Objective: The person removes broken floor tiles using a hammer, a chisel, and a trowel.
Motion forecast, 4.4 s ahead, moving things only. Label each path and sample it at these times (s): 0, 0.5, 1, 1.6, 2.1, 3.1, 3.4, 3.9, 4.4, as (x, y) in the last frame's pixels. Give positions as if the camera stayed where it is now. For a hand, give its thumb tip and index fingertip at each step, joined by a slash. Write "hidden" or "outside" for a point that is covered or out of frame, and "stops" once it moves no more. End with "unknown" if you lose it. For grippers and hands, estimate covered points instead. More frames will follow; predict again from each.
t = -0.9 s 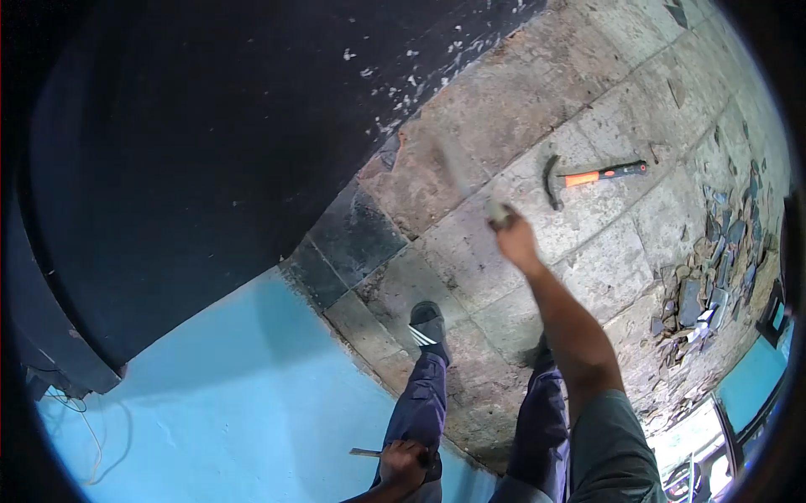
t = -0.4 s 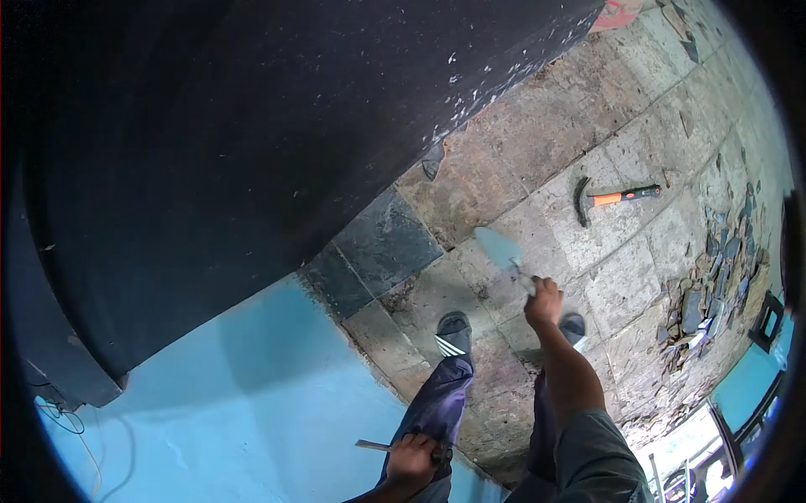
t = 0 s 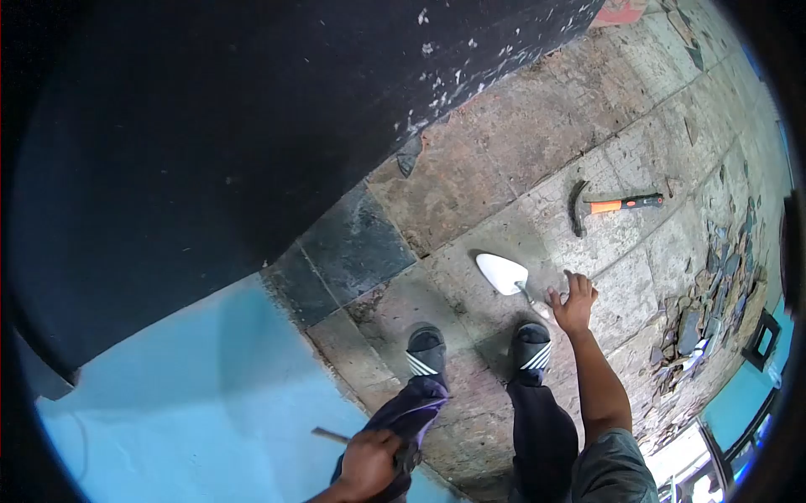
orange and black claw hammer: (612, 205) (612, 205) (612, 206) (604, 236) (589, 265) (554, 235) (567, 252) (550, 246) (545, 228)
steel chisel with black grip: (363, 446) (469, 222) (449, 192) (453, 201) (447, 201) (449, 200) stops
left hand: (405, 460)/(398, 448) (486, 242)/(488, 240) (460, 219)/(459, 197) (458, 202)/(461, 200) (459, 203)/(457, 205) (457, 201)/(463, 201) (459, 203)/(463, 203) (461, 199)/(464, 201) (462, 194)/(466, 197)
right hand: (553, 292)/(566, 272) (592, 230)/(604, 215) (624, 211)/(625, 189) (614, 258)/(618, 251) (592, 271)/(591, 266) (551, 240)/(558, 235) (564, 253)/(566, 247) (548, 251)/(551, 247) (543, 237)/(544, 235)

